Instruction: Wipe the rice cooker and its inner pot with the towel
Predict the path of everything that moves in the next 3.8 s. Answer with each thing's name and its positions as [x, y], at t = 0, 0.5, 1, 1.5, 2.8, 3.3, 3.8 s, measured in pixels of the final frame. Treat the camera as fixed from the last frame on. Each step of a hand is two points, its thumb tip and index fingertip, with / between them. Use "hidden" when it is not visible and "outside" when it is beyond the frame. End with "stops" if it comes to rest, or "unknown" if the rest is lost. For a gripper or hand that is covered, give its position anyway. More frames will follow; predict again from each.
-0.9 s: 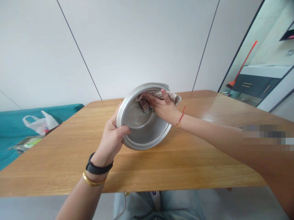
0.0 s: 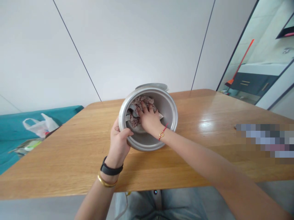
silver inner pot: [148, 119] [146, 119] [153, 127] [138, 102] [152, 108] [138, 113] [143, 139]
patterned towel: [141, 109] [142, 140] [129, 99] [162, 116] [184, 116] [183, 120] [134, 112]
left hand: [133, 132]/[131, 120] [136, 128]/[132, 116] [136, 129]/[130, 118] [132, 121]/[119, 107] [139, 136]/[125, 122] [136, 135]/[137, 140] [132, 129]/[129, 139]
right hand: [140, 117]/[135, 107] [138, 135]/[137, 139] [137, 112]/[129, 102] [155, 114]/[159, 110] [171, 120]/[176, 116] [171, 126]/[171, 128] [142, 116]/[137, 104]

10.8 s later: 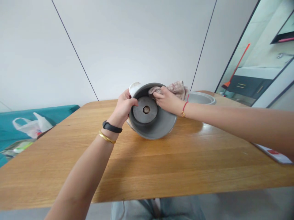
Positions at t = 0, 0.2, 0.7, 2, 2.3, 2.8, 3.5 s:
white rice cooker: [151, 110] [151, 110] [157, 109] [152, 109] [151, 111] [148, 104] [150, 113]
patterned towel: [174, 91] [165, 125] [142, 109] [142, 115] [152, 104] [169, 124] [174, 107]
left hand: [138, 104]/[141, 93] [137, 105]/[140, 92] [145, 97]/[142, 91] [137, 108]/[138, 94] [136, 109]/[136, 93] [133, 101]/[130, 94] [133, 107]/[125, 105]
right hand: [161, 107]/[157, 110] [158, 126]/[159, 129] [143, 97]/[139, 94] [143, 119]/[135, 116] [153, 108]/[150, 107] [167, 123]/[159, 121] [176, 106]/[173, 96]

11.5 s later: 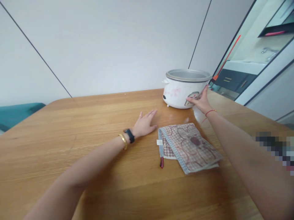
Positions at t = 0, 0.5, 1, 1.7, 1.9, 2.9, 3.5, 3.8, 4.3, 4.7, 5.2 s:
patterned towel: [188, 147] [184, 148] [189, 138] [198, 124] stops
left hand: [156, 126]/[157, 110] [100, 150]/[100, 137] [104, 149]/[105, 139] [96, 145]/[94, 135] [96, 145]/[94, 137] [98, 147]/[99, 149] [105, 152]/[106, 144] [105, 152]/[106, 156] [107, 155]/[110, 155] [107, 156]/[111, 150] [107, 157]/[111, 152]
right hand: [187, 99]/[207, 86] [173, 123]/[178, 118] unknown

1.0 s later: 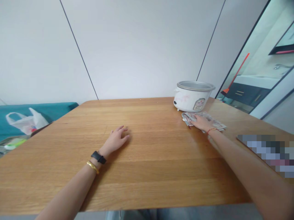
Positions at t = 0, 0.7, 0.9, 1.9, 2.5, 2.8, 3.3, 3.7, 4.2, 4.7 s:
patterned towel: [196, 133] [203, 122] stops
left hand: [129, 135]/[128, 130] [125, 130]/[122, 124] [125, 130]/[122, 126] [126, 131]/[124, 135] [131, 135]/[130, 132] [132, 135]/[130, 140] [133, 137]/[133, 140] [133, 138]/[133, 137] [132, 139]/[133, 138] [132, 141]/[132, 140]

